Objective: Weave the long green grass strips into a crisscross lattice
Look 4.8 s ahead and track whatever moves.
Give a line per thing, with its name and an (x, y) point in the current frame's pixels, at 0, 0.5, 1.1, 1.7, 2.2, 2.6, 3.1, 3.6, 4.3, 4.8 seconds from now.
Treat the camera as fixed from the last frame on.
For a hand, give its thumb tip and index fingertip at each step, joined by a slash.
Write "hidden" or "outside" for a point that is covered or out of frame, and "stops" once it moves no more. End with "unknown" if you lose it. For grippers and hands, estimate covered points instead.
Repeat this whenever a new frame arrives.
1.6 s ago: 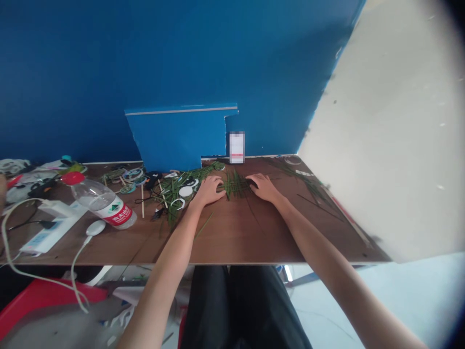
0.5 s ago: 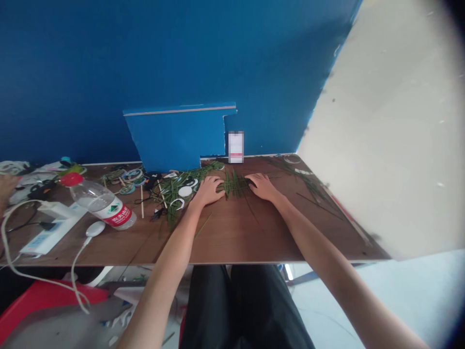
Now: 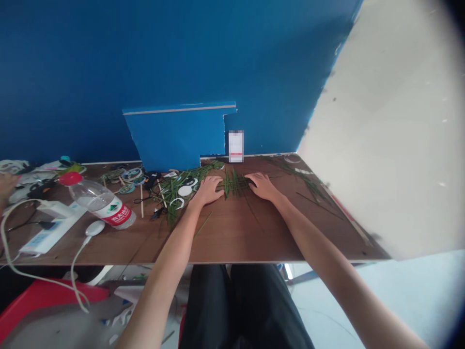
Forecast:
left hand: (223, 191)/(224, 181) (223, 190)/(226, 182) (223, 191)/(228, 179) (223, 191)/(227, 181) (224, 191)/(227, 183) (225, 184)/(228, 179) (230, 184)/(233, 177) (230, 184)/(233, 177) (235, 186)/(238, 180) (235, 186)/(237, 179)

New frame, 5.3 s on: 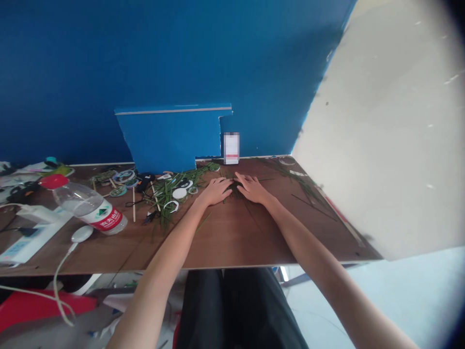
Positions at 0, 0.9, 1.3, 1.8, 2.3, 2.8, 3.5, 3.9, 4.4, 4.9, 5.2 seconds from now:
left hand: (231, 190)/(234, 181) (231, 188)/(233, 179) (216, 185)/(220, 179) (224, 195)/(224, 187) (225, 197)/(224, 187) (226, 197)/(223, 186) (223, 196)/(221, 186) stops
right hand: (239, 186)/(235, 172) (243, 183)/(240, 169) (250, 184)/(243, 168) (250, 187)/(242, 175) (250, 189)/(241, 179) stops

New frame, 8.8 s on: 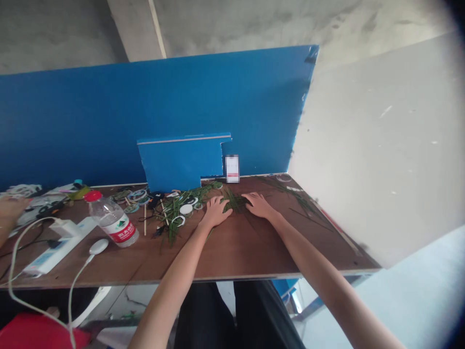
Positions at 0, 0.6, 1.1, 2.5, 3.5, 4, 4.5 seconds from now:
left hand: (231, 209)/(230, 201) (227, 208)/(227, 201) (227, 209)/(227, 200) (229, 205)/(230, 201) (239, 211)/(241, 204) (237, 211)/(240, 205) (221, 205)/(223, 201)

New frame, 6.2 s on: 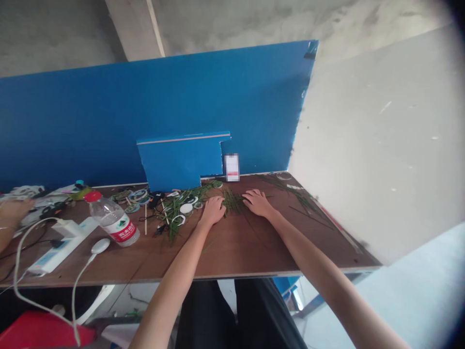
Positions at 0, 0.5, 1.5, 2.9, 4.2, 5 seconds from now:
right hand: (245, 200)/(242, 196) (246, 199)/(244, 196) (245, 199)/(244, 196) (245, 199)/(244, 196) (245, 199)/(244, 196) (253, 194)/(249, 191)

